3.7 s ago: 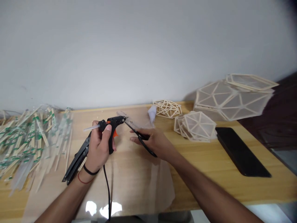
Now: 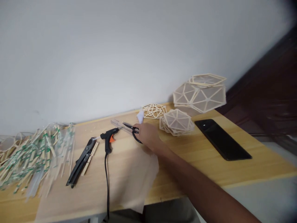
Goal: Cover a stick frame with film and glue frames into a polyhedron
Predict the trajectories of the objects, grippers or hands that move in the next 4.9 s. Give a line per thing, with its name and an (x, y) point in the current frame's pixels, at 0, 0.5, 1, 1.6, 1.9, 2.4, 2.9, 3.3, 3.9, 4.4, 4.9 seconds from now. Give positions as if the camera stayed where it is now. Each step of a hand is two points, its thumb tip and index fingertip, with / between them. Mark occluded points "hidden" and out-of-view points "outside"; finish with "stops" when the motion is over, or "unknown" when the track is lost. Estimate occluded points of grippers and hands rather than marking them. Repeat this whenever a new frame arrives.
black scissors: (133, 129) (133, 128) (132, 128) (135, 124) (136, 123) (129, 127) (128, 129) (131, 129) (131, 129) (131, 130) (135, 130)
small translucent film scrap: hidden hidden hidden hidden (124, 121) (119, 123) (117, 123) (116, 123) (85, 118) hidden hidden
right hand: (134, 131)/(134, 131) (133, 130)/(132, 129) (134, 130)/(133, 130) (136, 127)/(135, 125) (136, 124)/(135, 124) (128, 129)/(126, 126) (128, 131)/(125, 126) (129, 131)/(125, 126) (131, 131)/(128, 126) (130, 133)/(128, 128) (132, 134)/(132, 130)

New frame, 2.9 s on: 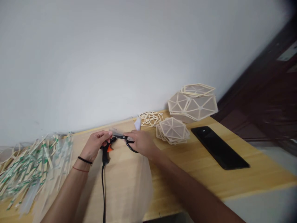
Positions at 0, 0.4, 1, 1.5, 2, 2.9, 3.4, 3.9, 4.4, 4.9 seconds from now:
black hot glue gun with orange trigger: (106, 148) (106, 148) (106, 148) (106, 148) (106, 148) (106, 148) (106, 148) (106, 147) (105, 149) (134, 161)
black scissors: (126, 138) (128, 138) (128, 137) (129, 138) (133, 139) (169, 169) (172, 172) stops
long black cutter: (78, 173) (78, 173) (78, 173) (78, 173) (82, 169) (68, 183) (132, 194) (215, 191) (210, 185) (205, 181)
small bunch of bare wooden sticks: (88, 169) (88, 169) (88, 169) (88, 169) (87, 169) (72, 175) (139, 194) (211, 179) (205, 170) (220, 177)
small translucent film scrap: (115, 133) (113, 133) (84, 126) hidden hidden hidden hidden hidden hidden hidden
left hand: (113, 132)/(112, 138) (110, 134)/(109, 140) (82, 124)/(81, 128) (67, 139)/(66, 143) (89, 175)/(81, 166) (74, 182)/(76, 180) (141, 208)/(142, 193) (104, 166)/(103, 165) (105, 161)/(102, 165) (133, 192)/(129, 191)
right hand: (126, 140)/(122, 135) (126, 140)/(123, 135) (128, 140)/(125, 134) (128, 141)/(125, 136) (129, 143)/(130, 139) (169, 171)/(166, 167) (130, 196)/(129, 198) (200, 174)/(206, 177) (202, 167)/(205, 167) (121, 189)/(124, 190)

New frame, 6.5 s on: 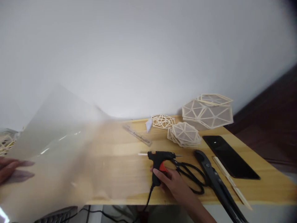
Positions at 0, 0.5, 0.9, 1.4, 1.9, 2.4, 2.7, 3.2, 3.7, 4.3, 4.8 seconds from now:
black hot glue gun with orange trigger: (158, 159) (153, 155) (152, 155) stops
large translucent film sheet: hidden hidden hidden (95, 165) (92, 171) (95, 166) (100, 173) (121, 173) (124, 174) (110, 177) (119, 168)
bundle of chopsticks in green-printed wrappers: (58, 148) (58, 148) (58, 148) (58, 148) (58, 148) (58, 148) (58, 148) (58, 148) (59, 149) (54, 151) (70, 149)
right hand: (152, 168)/(159, 179) (151, 158)/(160, 170) (145, 162)/(154, 176) (119, 155)/(119, 153) (116, 160)/(117, 154) (119, 158)/(122, 147) (113, 160)/(114, 151) (128, 162)/(125, 156) (131, 162)/(128, 155) (121, 166)/(120, 158) (125, 168)/(126, 159)

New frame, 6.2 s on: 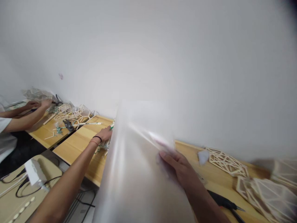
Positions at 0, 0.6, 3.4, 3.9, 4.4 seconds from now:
large translucent film sheet: (142, 164) (162, 164) hidden (75, 143) (77, 140)
bundle of chopsticks in green-printed wrappers: (115, 138) (119, 139) (119, 139) (119, 139) (125, 149)
right hand: (159, 151)/(155, 144) (182, 166)/(179, 159) unknown

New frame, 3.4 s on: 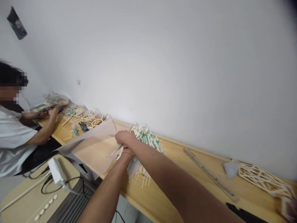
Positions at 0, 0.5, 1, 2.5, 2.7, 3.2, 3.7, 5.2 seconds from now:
bundle of chopsticks in green-printed wrappers: (143, 147) (143, 147) (147, 155) (153, 155) (154, 156) (157, 160) (156, 158) (168, 162)

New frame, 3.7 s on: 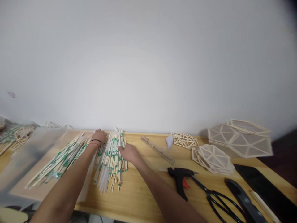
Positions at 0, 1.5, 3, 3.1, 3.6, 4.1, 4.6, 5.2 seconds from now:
large translucent film sheet: (46, 164) (46, 164) (46, 164) (46, 164) (45, 168) (61, 165) (64, 165) (64, 165)
bundle of chopsticks in green-printed wrappers: (112, 158) (120, 158) (121, 157) (122, 158) (124, 158) (128, 161) (132, 162) (136, 170)
bundle of chopsticks in green-printed wrappers: (63, 160) (63, 160) (63, 160) (63, 160) (63, 160) (77, 160) (81, 159) (81, 159)
right hand: (118, 149)/(121, 147) (120, 149)/(123, 145) (115, 151)/(119, 141) (114, 150)/(118, 143) (121, 159)/(120, 141) (126, 163)/(123, 144) (127, 162)/(126, 144) (127, 159)/(126, 147)

